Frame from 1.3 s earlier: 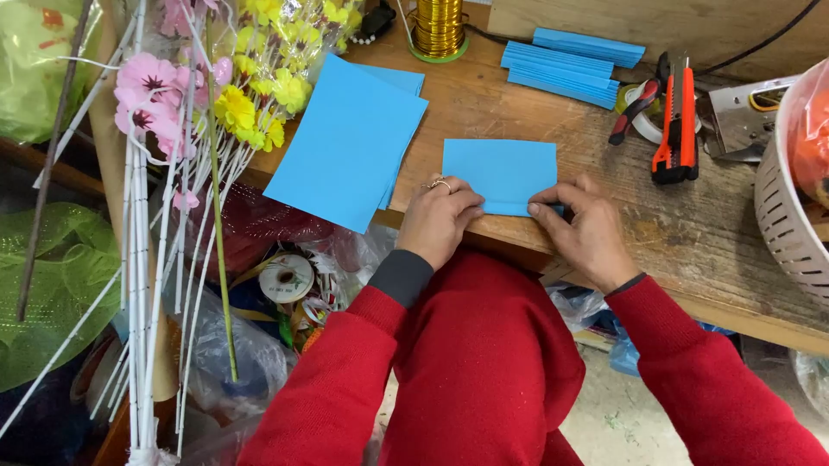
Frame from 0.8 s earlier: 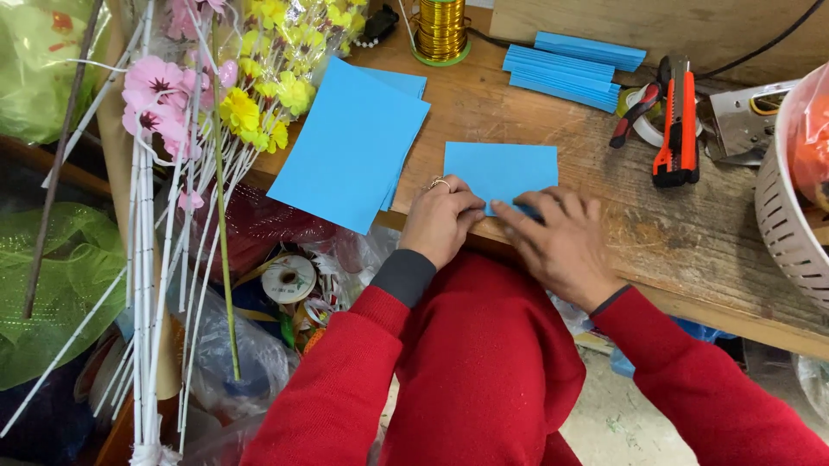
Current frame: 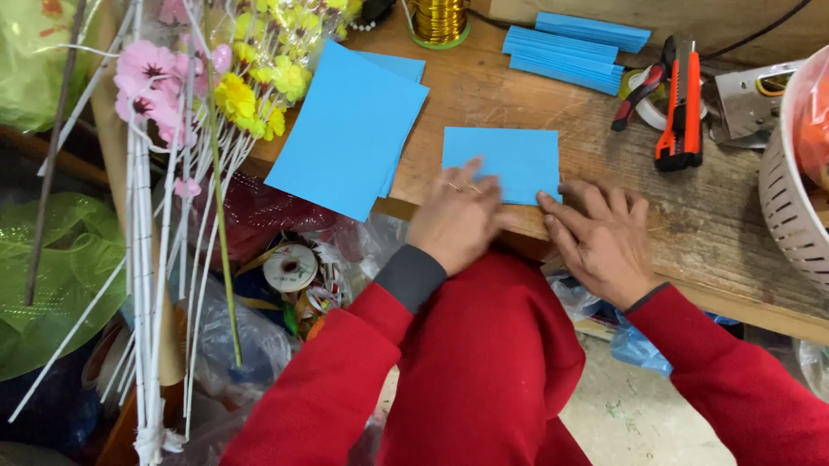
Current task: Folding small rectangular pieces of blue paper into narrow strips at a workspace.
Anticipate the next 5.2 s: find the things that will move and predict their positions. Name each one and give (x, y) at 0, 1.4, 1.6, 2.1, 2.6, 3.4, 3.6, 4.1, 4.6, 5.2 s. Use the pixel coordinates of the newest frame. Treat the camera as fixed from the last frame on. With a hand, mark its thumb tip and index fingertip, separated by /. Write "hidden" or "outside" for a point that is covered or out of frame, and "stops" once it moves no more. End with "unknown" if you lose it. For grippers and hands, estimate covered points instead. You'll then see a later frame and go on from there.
small blue paper sheet: (503, 163) (486, 179) (500, 143) (498, 143) (499, 163) stops
left hand: (508, 219)/(500, 198) (423, 228)/(406, 204) (486, 230)/(454, 168) (461, 184)/(474, 162) (469, 192)/(483, 187) (478, 193)/(482, 185) (478, 193)/(482, 184) (476, 196)/(483, 186) (476, 199)/(479, 191) (482, 230)/(481, 187)
right hand: (550, 224)/(539, 201) (478, 222)/(478, 199) (490, 178)/(503, 160) (529, 182)/(611, 104) (523, 194)/(518, 184) (527, 190)/(528, 180) (527, 190)/(522, 180) (498, 218)/(493, 191) (558, 215)/(550, 198) (559, 218)/(548, 192)

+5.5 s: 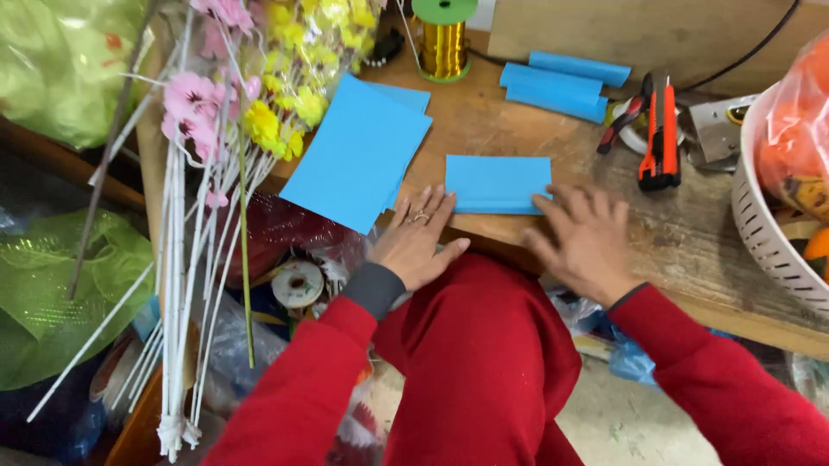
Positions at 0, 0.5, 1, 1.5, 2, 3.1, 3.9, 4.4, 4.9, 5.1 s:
small blue paper sheet: (497, 184) (502, 151) (509, 174) (491, 189) (495, 188) (495, 190) (494, 189) (494, 190) (519, 143) (510, 156)
left hand: (469, 242)/(453, 198) (465, 236)/(435, 188) (486, 200)/(496, 184) (475, 215)/(486, 207) (476, 207)/(478, 198) (474, 214)/(477, 206) (528, 239)/(513, 213) (472, 245)/(466, 200) (502, 231)/(476, 162) (489, 204)/(496, 173)
right hand: (530, 233)/(537, 200) (504, 199)/(517, 180) (530, 189)/(531, 188) (516, 219)/(515, 213) (520, 202)/(518, 194) (505, 228)/(497, 210) (553, 236)/(550, 219) (525, 231)/(523, 188) (515, 180)/(509, 169) (508, 188)/(497, 180)

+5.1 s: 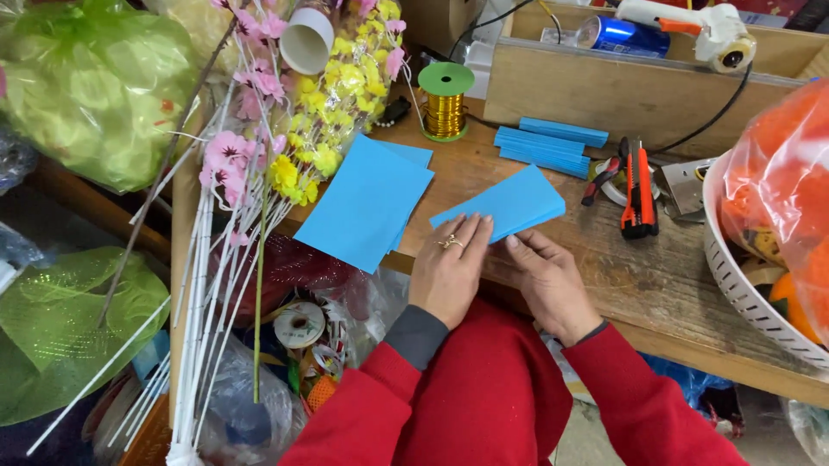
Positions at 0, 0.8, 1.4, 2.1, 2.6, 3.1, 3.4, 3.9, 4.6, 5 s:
small blue paper sheet: (503, 206) (491, 237) (496, 239) (494, 238) (501, 242) (496, 239) (495, 239) (480, 208) (502, 245) (490, 247)
left hand: (485, 247)/(491, 220) (476, 252)/(478, 243) (477, 251)/(480, 243) (477, 253)/(482, 247) (475, 256)/(476, 252) (505, 278)/(501, 252) (467, 276)/(466, 241) (461, 264)/(422, 235) (473, 254)/(484, 242) (473, 254)/(477, 249)
right hand: (501, 233)/(492, 226) (518, 252)/(514, 240) (518, 254)/(515, 245) (496, 270)/(485, 250) (549, 277)/(540, 263) (551, 279)/(543, 262) (551, 276)/(545, 262) (493, 241)/(497, 224) (518, 260)/(511, 252) (513, 254)/(510, 245)

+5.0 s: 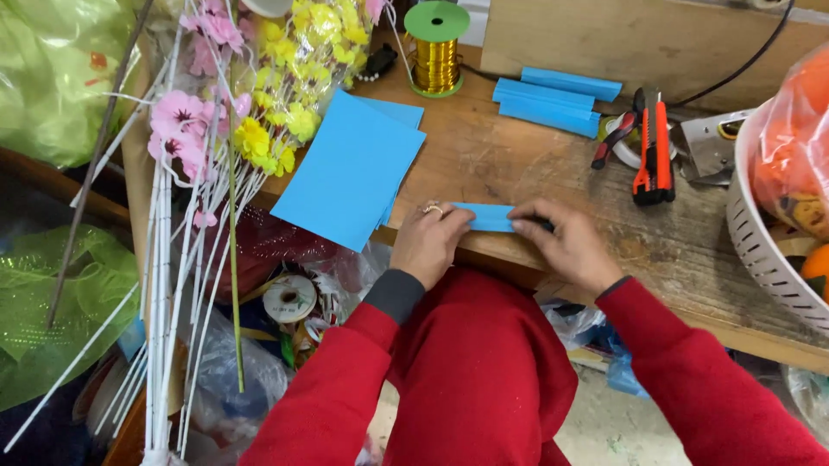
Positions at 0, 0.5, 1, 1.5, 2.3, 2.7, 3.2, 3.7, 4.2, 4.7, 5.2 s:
small blue paper sheet: (488, 217) (488, 218) (488, 219) (487, 218) (485, 218) (494, 222) (485, 216) (489, 220) (478, 198) (493, 193) (515, 241)
left hand: (470, 226)/(474, 219) (470, 225)/(471, 216) (470, 231)/(471, 223) (468, 230)/(472, 220) (468, 231)/(473, 224) (465, 232)/(471, 225) (547, 256)/(527, 222) (461, 257)/(455, 215) (459, 241)/(419, 224) (466, 204)/(480, 170) (513, 240)/(524, 232)
right hand: (515, 225)/(511, 215) (513, 224)/(510, 214) (513, 229)/(511, 221) (503, 239)/(488, 220) (491, 253)/(480, 227) (524, 251)/(511, 228) (546, 255)/(531, 226) (547, 253)/(532, 226) (500, 228)/(502, 208) (543, 224)/(575, 168) (508, 256)/(516, 231)

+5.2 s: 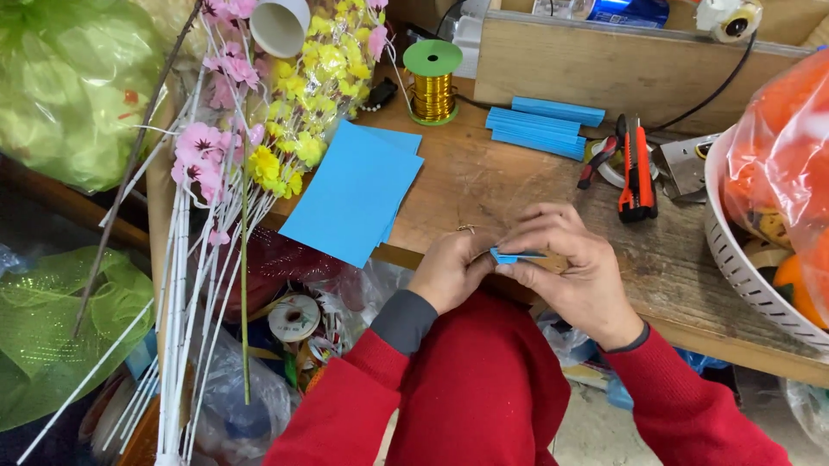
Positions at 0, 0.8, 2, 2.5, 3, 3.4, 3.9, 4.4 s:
small blue paper sheet: (505, 256) (493, 225) (483, 233) (481, 233) (486, 233) (482, 234) (488, 231) (475, 227)
left hand: (505, 256)/(515, 249) (466, 236)/(477, 223) (469, 240)/(470, 232) (468, 242)/(468, 237) (466, 241)/(468, 237) (512, 260)/(500, 236) (468, 263)/(464, 233) (455, 262)/(424, 235)
right hand: (497, 269)/(503, 246) (510, 234)/(506, 231) (501, 235)/(499, 228) (479, 252)/(472, 237) (515, 252)/(508, 240) (533, 255)/(528, 240) (538, 252)/(532, 238) (499, 243)/(499, 227)

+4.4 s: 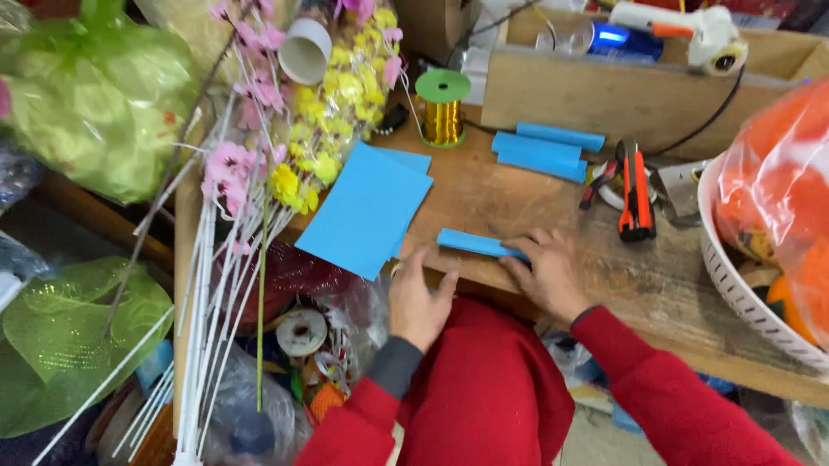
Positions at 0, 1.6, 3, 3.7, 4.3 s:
small blue paper sheet: (482, 245) hidden (493, 259) (487, 257) (479, 258)
right hand: (504, 260)/(504, 245) (519, 243)/(519, 235) (509, 255)/(510, 247) (502, 271)/(499, 260) (544, 270)/(539, 263)

